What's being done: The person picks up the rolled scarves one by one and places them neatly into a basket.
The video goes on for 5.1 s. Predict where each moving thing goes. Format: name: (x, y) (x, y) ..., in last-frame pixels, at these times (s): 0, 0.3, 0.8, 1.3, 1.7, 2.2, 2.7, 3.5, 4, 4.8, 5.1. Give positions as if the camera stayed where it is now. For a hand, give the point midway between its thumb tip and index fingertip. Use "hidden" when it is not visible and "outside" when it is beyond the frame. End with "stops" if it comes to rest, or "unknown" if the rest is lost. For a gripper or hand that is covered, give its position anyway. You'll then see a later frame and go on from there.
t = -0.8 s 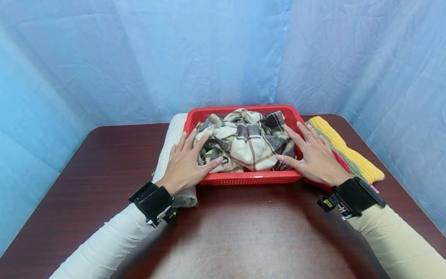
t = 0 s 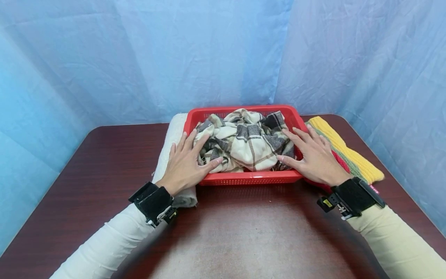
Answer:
rolled white scarf: (167, 154) (167, 154) (167, 154) (167, 154) (167, 154) (167, 154) (167, 154) (173, 162) (169, 162) (151, 123) (174, 103)
right hand: (283, 144) (283, 144) (283, 144) (283, 146) (283, 145) (283, 144) (283, 145) (283, 144) (285, 142) (275, 115) (257, 105)

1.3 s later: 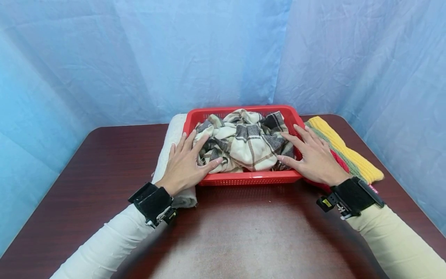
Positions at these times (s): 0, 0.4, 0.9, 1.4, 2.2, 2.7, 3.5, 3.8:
rolled white scarf: (167, 154) (167, 154) (167, 154) (167, 154) (172, 162) (169, 163) (150, 124) (174, 103)
right hand: (282, 146) (282, 145) (283, 144) (283, 145) (283, 144) (285, 142) (274, 115) (256, 105)

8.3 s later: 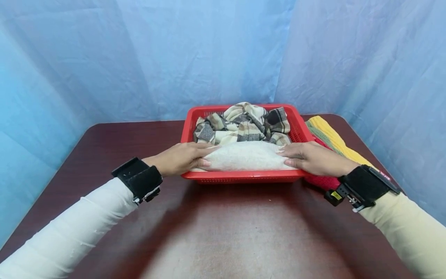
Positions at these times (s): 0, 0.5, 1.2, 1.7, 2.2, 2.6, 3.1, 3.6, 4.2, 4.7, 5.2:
left hand: (217, 155) (219, 157) (216, 143) (219, 145) stops
right hand: (282, 159) (284, 162) (287, 138) (283, 141) unknown

